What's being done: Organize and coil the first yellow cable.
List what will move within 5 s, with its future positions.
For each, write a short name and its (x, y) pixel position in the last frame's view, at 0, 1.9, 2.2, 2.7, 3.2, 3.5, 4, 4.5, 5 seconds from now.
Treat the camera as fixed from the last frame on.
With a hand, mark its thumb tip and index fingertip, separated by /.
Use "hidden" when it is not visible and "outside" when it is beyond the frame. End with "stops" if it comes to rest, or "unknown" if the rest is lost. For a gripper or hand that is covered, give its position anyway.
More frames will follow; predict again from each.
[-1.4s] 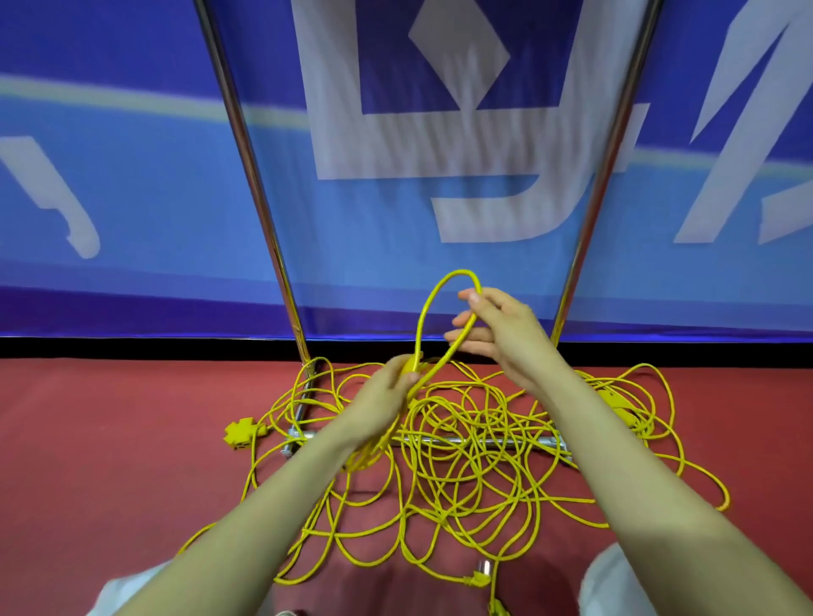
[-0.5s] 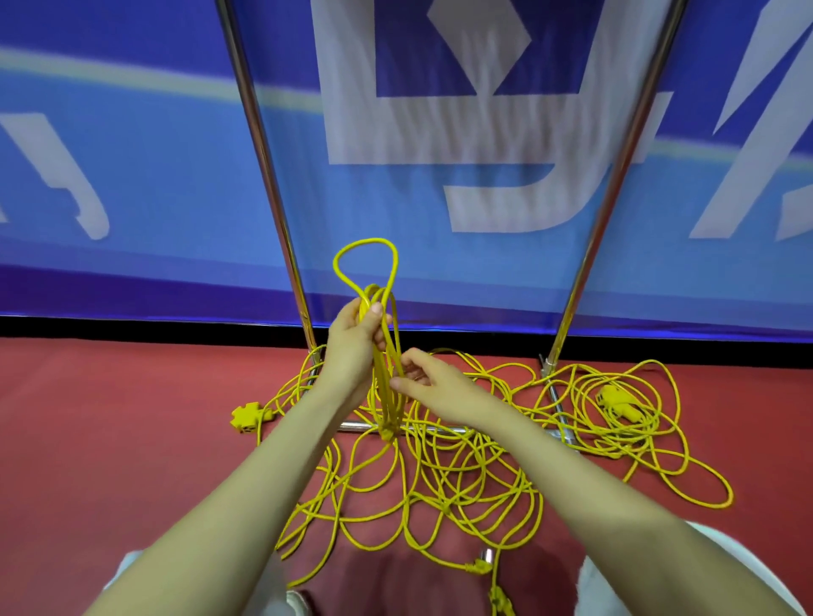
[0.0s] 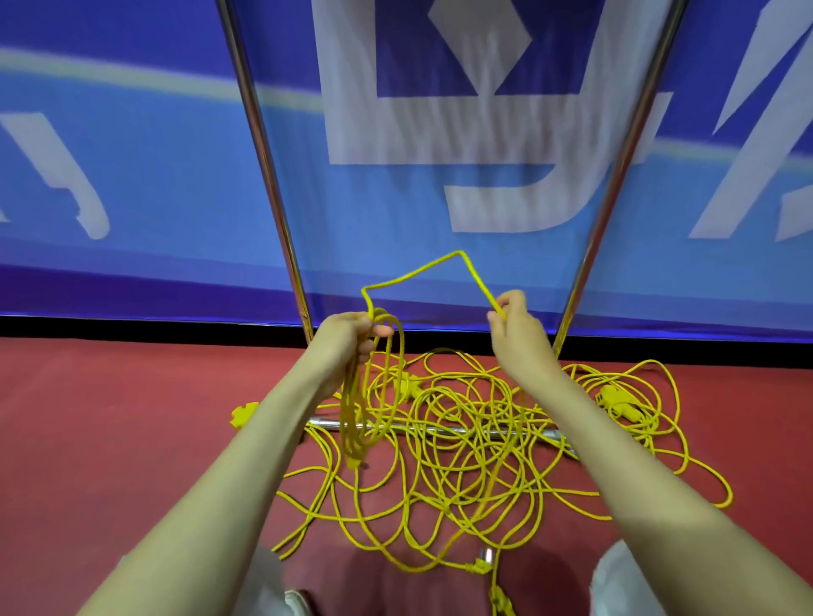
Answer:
yellow extension cable: (358, 394) (381, 385) (383, 370) (403, 398) (400, 394) (401, 403) (397, 410) (393, 394) (434, 402)
left hand: (368, 322)/(385, 324) (365, 315)/(374, 310) (367, 310)/(375, 303) (394, 323)/(414, 326) (409, 330)/(430, 339) (416, 340)/(423, 340) (423, 323)/(418, 342) (412, 330)/(418, 337) (418, 341)/(423, 364)
right hand: (490, 308)/(493, 304) (397, 404)/(386, 395) (397, 406)/(389, 389) (395, 392)/(416, 355) (418, 366)/(426, 350) (412, 363)/(437, 357) (424, 370)/(437, 372) (461, 337)/(455, 306) (462, 340)/(452, 330)

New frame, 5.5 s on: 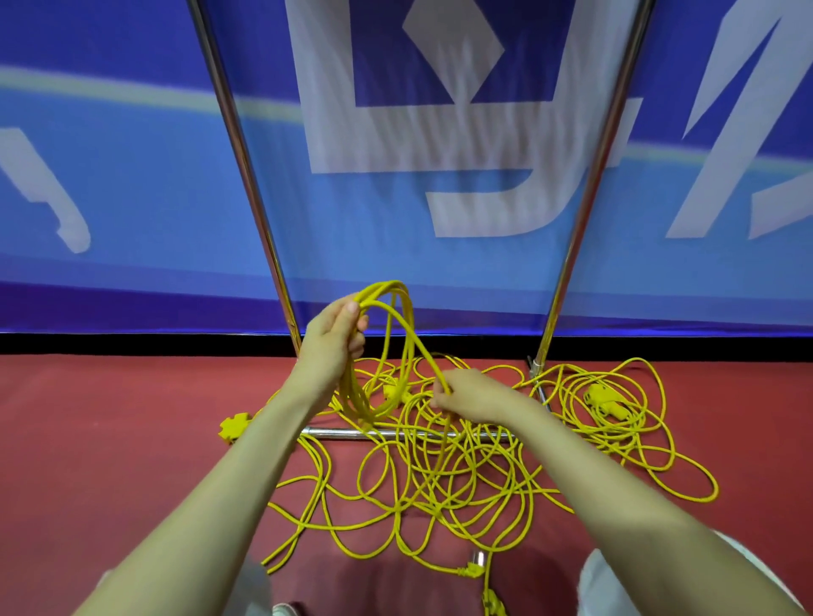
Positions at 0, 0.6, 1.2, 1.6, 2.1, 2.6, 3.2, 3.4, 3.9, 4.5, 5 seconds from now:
yellow extension cable: (377, 362) (444, 431) (375, 387) (318, 413) (351, 366) (349, 369) (356, 382) (356, 385) (360, 377) (378, 394) (395, 411)
left hand: (354, 303)/(372, 301) (447, 383)/(454, 396) (371, 323)/(377, 328) (341, 346)/(337, 337) (315, 303)/(319, 304) (309, 307)/(317, 300) (322, 318)/(331, 312) (323, 316)/(330, 313) (332, 309)/(343, 308) (373, 320)/(388, 327) (388, 340)/(389, 339)
right hand: (432, 399)/(437, 399) (475, 284)/(464, 291) (386, 402)/(390, 406) (486, 330)/(488, 322) (469, 387)/(454, 381) (438, 419)/(416, 413) (408, 416)/(381, 415) (385, 408)/(390, 379) (378, 415)/(386, 402) (403, 376)/(398, 357) (393, 354)/(419, 354)

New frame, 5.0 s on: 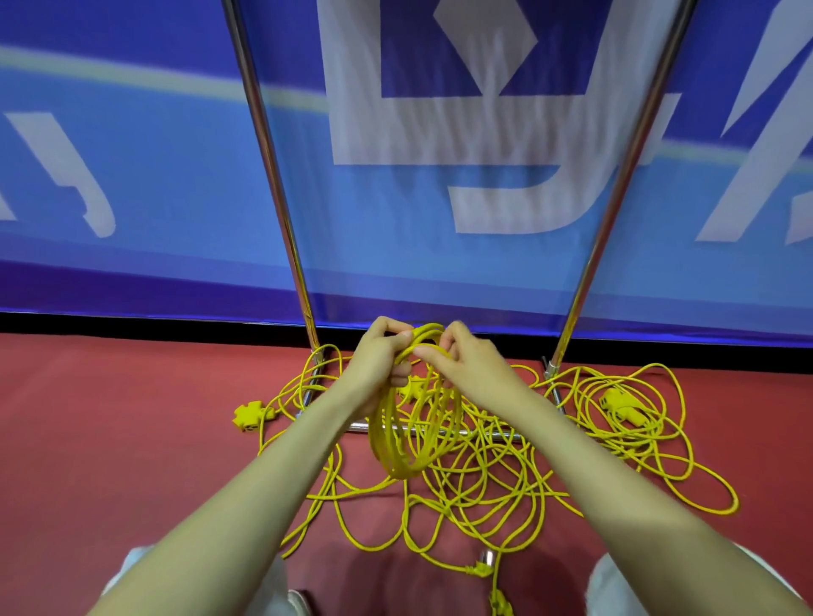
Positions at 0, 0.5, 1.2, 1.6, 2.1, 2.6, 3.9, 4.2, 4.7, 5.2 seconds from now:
yellow extension cable: (413, 406) (377, 383) (403, 371) (397, 418) (426, 411) (358, 382) (362, 376) (360, 363) (378, 373) (398, 381)
left hand: (408, 335)/(409, 334) (397, 320)/(387, 323) (368, 294)/(382, 290) (429, 362)/(442, 360) (417, 330)/(418, 337) (354, 315)/(350, 303) (328, 313)/(338, 307) (325, 304)/(339, 297) (350, 311)/(359, 299) (376, 316)/(395, 309)
right hand: (413, 349)/(439, 350) (485, 303)/(489, 311) (468, 375)/(477, 385) (509, 288)/(500, 301) (437, 384)/(429, 387) (482, 327)/(484, 320) (502, 366)/(493, 357) (467, 424)/(451, 423) (419, 415)/(403, 400) (415, 395)/(415, 373)

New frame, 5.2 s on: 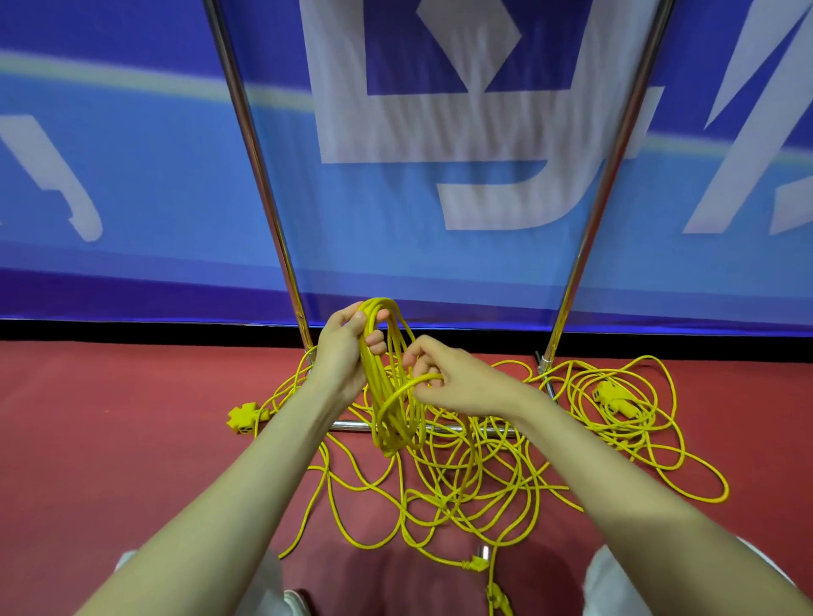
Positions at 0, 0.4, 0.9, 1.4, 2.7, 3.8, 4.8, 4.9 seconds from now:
yellow extension cable: (389, 378) (405, 386) (401, 399) (379, 366) (395, 400) (361, 405) (365, 351) (361, 349)
left hand: (365, 314)/(384, 307) (383, 318)/(400, 313) (415, 322)/(421, 329) (375, 301)/(375, 289) (410, 341)/(403, 323) (367, 315)/(354, 310) (318, 293)/(314, 284) (308, 293)/(306, 286)
right hand: (406, 392)/(406, 370) (395, 371)/(433, 364) (417, 342)/(435, 328) (452, 398)/(454, 392) (434, 386)/(422, 377) (520, 363)/(513, 358) (461, 420)/(447, 400) (468, 431)/(451, 410)

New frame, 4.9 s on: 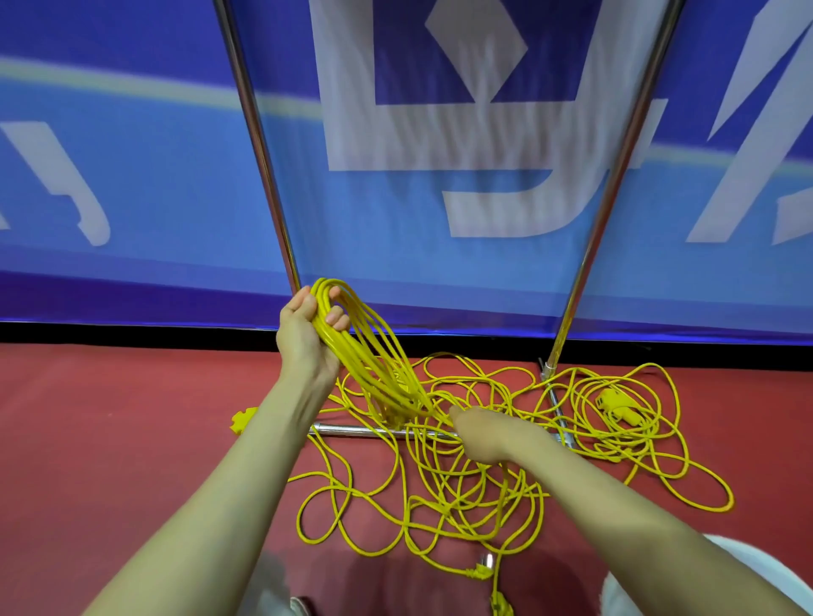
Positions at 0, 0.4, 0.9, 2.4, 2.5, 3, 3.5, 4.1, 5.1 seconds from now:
yellow extension cable: (368, 356) (355, 363) (386, 375) (417, 421) (423, 424) (392, 401) (422, 387) (405, 409) (399, 400)
left hand: (317, 299)/(315, 292) (307, 308)/(303, 302) (359, 304)/(362, 303) (415, 345)/(425, 342) (414, 344)/(423, 340) (413, 352)/(420, 332) (414, 334)/(427, 295) (427, 354)/(439, 351) (396, 323)/(413, 317)
right hand: (474, 438)/(457, 417) (446, 420)/(434, 408) (414, 410)/(439, 382) (422, 359)/(451, 336) (423, 354)/(452, 344) (485, 328)/(498, 327) (494, 377)/(489, 378) (478, 296)/(474, 293) (437, 353)/(432, 358)

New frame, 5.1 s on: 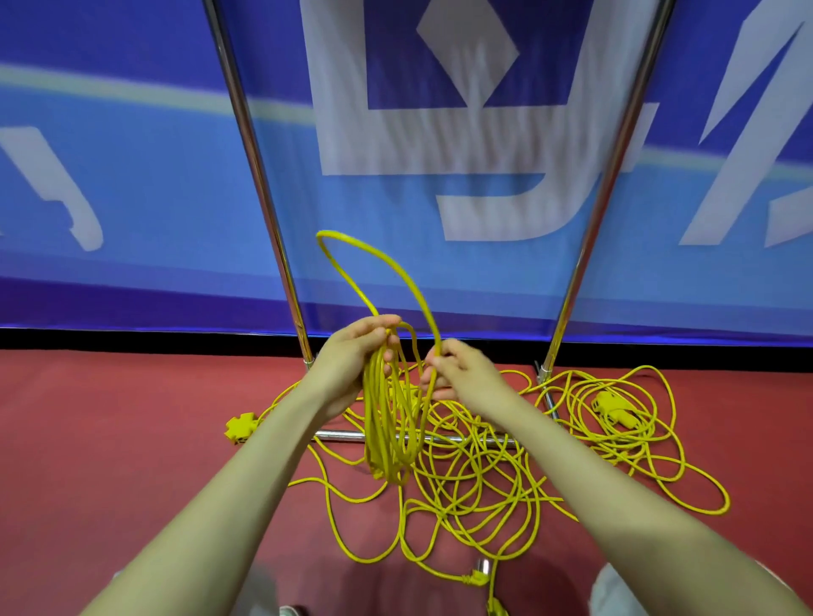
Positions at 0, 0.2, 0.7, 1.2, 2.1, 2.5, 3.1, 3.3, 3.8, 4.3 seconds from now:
yellow extension cable: (391, 406) (375, 409) (382, 381) (370, 353) (363, 354) (361, 367) (379, 372) (380, 374) (405, 387) (404, 405)
left hand: (388, 329)/(405, 322) (388, 345)/(392, 332) (364, 317)/(383, 312) (326, 291)/(348, 288) (322, 292)/(336, 282) (317, 301)/(329, 294) (348, 303)/(366, 297) (346, 307)/(359, 301) (391, 317)/(411, 317) (408, 335)/(422, 338)
right hand: (430, 358)/(425, 363) (470, 320)/(461, 322) (531, 355)/(526, 342) (514, 389)/(499, 372) (425, 436)/(427, 413) (443, 417)/(405, 408) (405, 416)/(437, 395) (417, 409)/(413, 379) (400, 403)/(430, 389) (425, 375)/(439, 360)

